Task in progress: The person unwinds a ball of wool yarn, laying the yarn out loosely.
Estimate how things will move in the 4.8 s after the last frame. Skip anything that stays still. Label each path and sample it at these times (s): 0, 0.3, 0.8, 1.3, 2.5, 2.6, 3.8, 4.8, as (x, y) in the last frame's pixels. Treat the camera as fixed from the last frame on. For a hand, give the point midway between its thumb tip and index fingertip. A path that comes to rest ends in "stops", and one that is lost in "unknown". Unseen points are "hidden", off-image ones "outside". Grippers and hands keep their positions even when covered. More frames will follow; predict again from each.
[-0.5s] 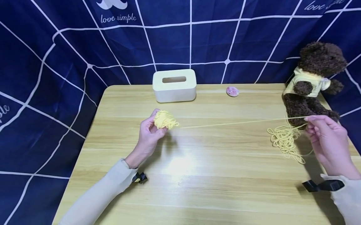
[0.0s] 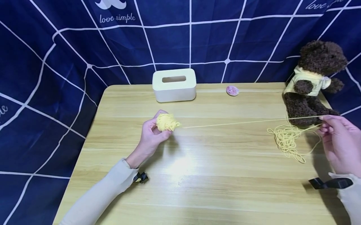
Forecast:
left hand: (177, 127) (177, 127) (173, 122) (177, 120) (175, 122) (175, 122) (172, 124) (169, 123)
right hand: (332, 117) (343, 118) (314, 126) (289, 118) (230, 128) (235, 127) (303, 120) (347, 124)

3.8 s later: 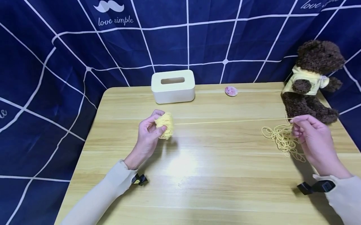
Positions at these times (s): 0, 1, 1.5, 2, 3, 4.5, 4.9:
ball of yellow yarn: (165, 124) (160, 125) (164, 124) (165, 124) (168, 126) (159, 122) (158, 119)
right hand: (302, 120) (345, 123) (314, 133) (300, 119) (212, 131) (257, 127) (279, 123)

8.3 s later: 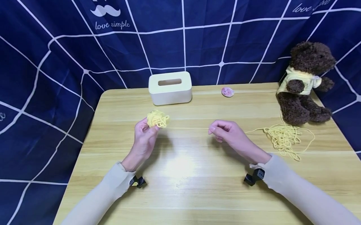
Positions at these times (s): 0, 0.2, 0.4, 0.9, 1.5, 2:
right hand: (216, 131) (226, 130) (235, 129) (265, 123) (310, 118) (318, 119)

